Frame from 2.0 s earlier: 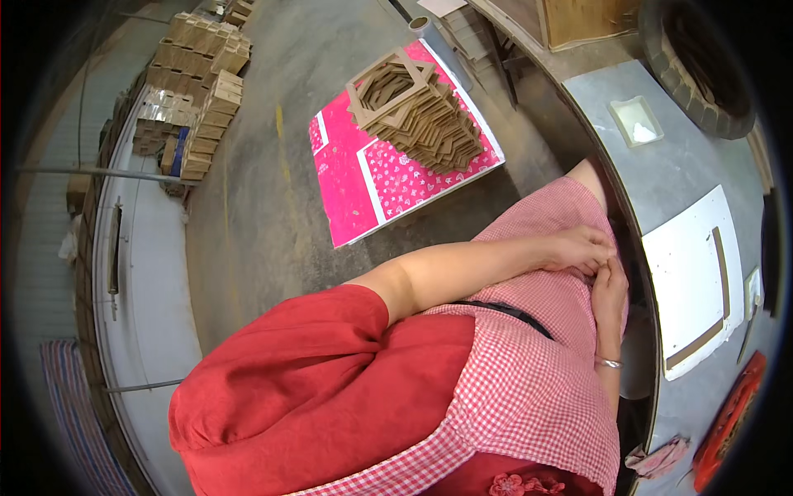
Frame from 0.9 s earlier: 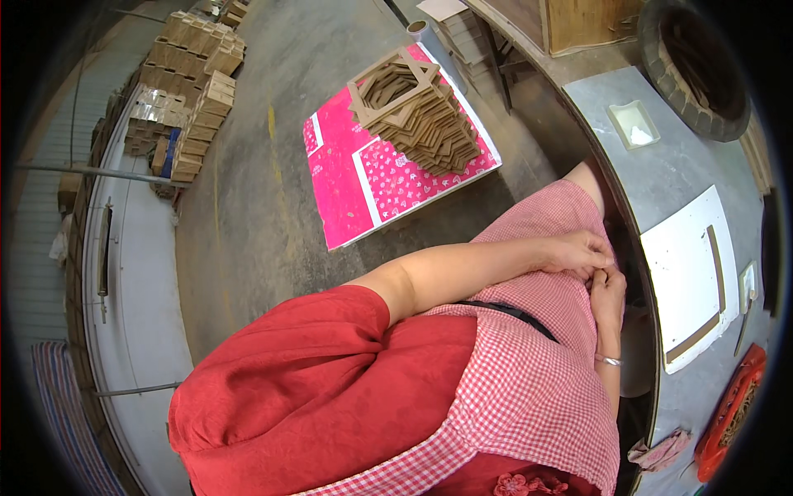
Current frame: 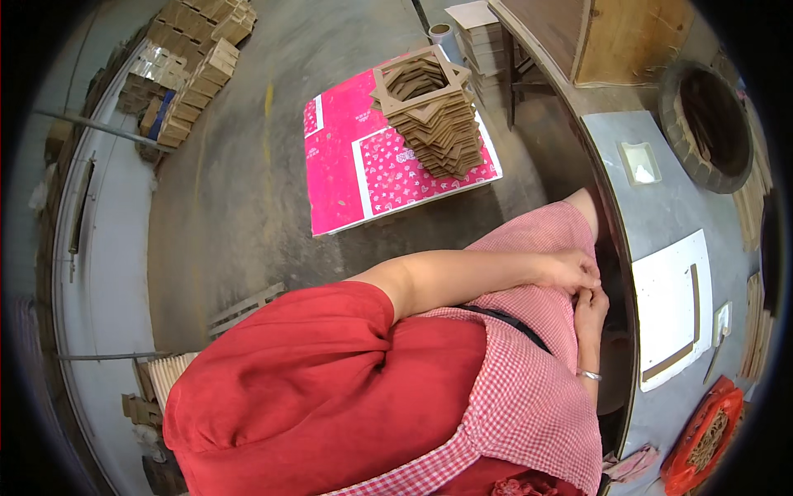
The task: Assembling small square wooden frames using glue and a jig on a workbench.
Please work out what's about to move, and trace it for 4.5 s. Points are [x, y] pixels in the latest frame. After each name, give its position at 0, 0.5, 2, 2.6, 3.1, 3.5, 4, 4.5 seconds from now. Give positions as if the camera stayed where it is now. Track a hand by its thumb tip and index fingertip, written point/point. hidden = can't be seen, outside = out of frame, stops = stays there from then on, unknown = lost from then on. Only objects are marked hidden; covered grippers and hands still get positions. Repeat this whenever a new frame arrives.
left hand: [597, 284]/[594, 288] [540, 233]/[545, 227] [414, 169]/[431, 177] [422, 170]/[444, 179] [422, 171]/[442, 183] [425, 173]/[445, 184] [423, 172]/[446, 180] [414, 179]/[430, 184]
right hand: [586, 285]/[582, 280] [556, 229]/[546, 214] [533, 223]/[535, 226] stops

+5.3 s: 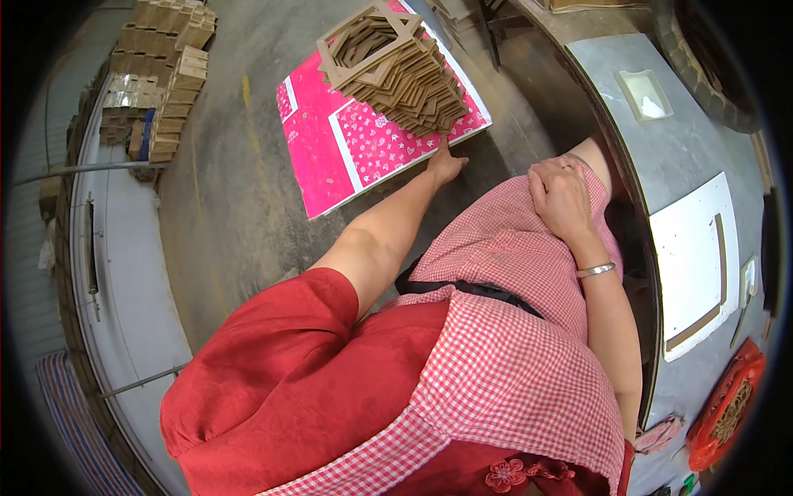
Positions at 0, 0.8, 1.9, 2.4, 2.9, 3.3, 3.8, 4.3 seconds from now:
left hand: [465, 160]/[438, 131] [441, 148]/[418, 137] [434, 146]/[409, 131] [443, 144]/[411, 131] [447, 148]/[414, 123] [449, 154]/[417, 126] [447, 145]/[408, 121] [440, 142]/[398, 118]

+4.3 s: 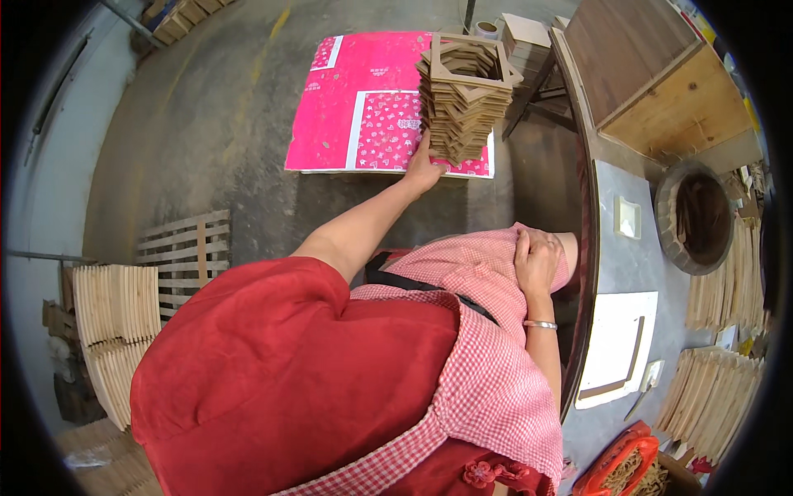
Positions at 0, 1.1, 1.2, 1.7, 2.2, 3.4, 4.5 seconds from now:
left hand: [445, 169]/[422, 130] [436, 161]/[416, 117] [438, 158]/[414, 116] [444, 160]/[420, 114] [450, 155]/[421, 110] [448, 147]/[421, 101] [446, 148]/[420, 100]

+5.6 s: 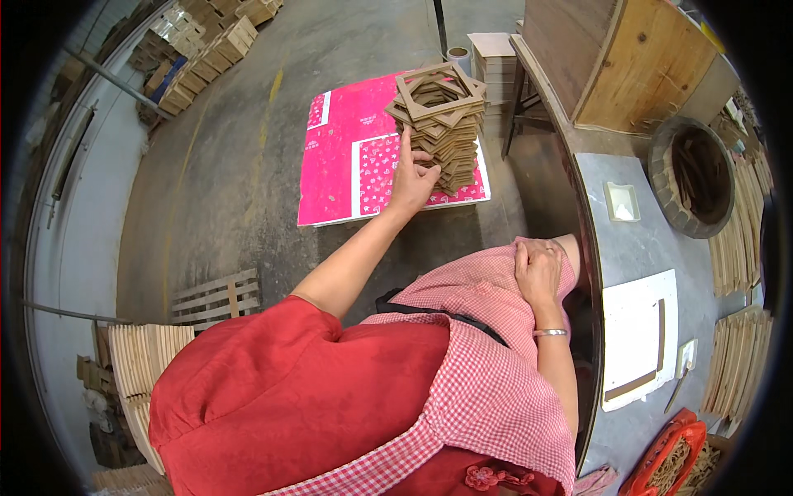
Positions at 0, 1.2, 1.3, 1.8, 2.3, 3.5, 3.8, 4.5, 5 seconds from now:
bunch of short wooden strips: hidden hidden hidden hidden hidden hidden hidden [651, 285] [644, 331]
left hand: [436, 170]/[404, 130] [393, 120]/[385, 113] [392, 117]/[386, 112] [403, 106]/[397, 108] [407, 109]/[403, 108] [671, 191]/[680, 192] [675, 195]/[677, 186] [661, 283]/[653, 290] [653, 332]/[651, 329]
right hand: [521, 246]/[522, 247] [491, 102]/[494, 121] [490, 101]/[492, 122] [478, 108]/[484, 126] [481, 109]/[486, 126] [588, 364]/[589, 358] [602, 351]/[604, 345] [648, 293]/[650, 302] [639, 334]/[639, 335]

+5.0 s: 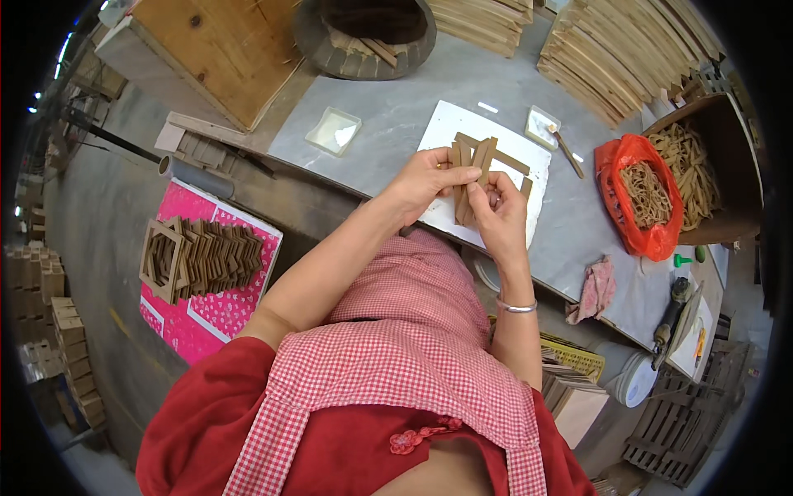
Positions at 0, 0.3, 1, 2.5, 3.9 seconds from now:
bunch of short wooden strips: [470, 177] [470, 175] [464, 173] [456, 191] [472, 197]
left hand: [477, 170]/[476, 166] [471, 167]/[471, 165] [466, 155]/[477, 146] [457, 178]/[464, 172] [465, 214]/[483, 181]
right hand: [468, 185]/[472, 183] [466, 183]/[470, 181] [458, 183]/[459, 181] [450, 203]/[452, 199] [513, 227]/[532, 217]

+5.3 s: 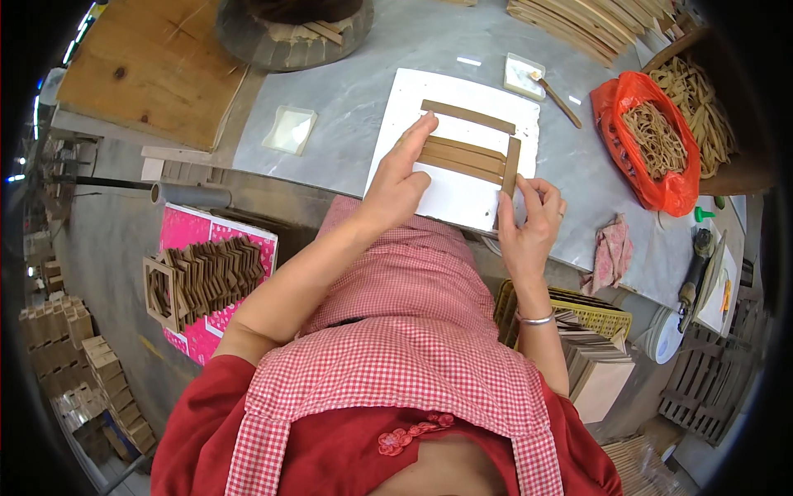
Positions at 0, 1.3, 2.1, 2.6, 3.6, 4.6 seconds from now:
bunch of short wooden strips: [458, 159] [469, 157] [463, 157] [477, 159] [462, 156] [481, 163]
left hand: [418, 177]/[433, 118] [452, 178]/[471, 134] [432, 182]/[422, 134] [457, 160]/[464, 144] [436, 197]/[416, 140] [465, 178]/[472, 143]
right hand: [504, 198]/[519, 179] [490, 181]/[500, 149] [498, 184]/[508, 157] [491, 182]/[500, 153] [490, 182]/[506, 153] [478, 192]/[493, 153]

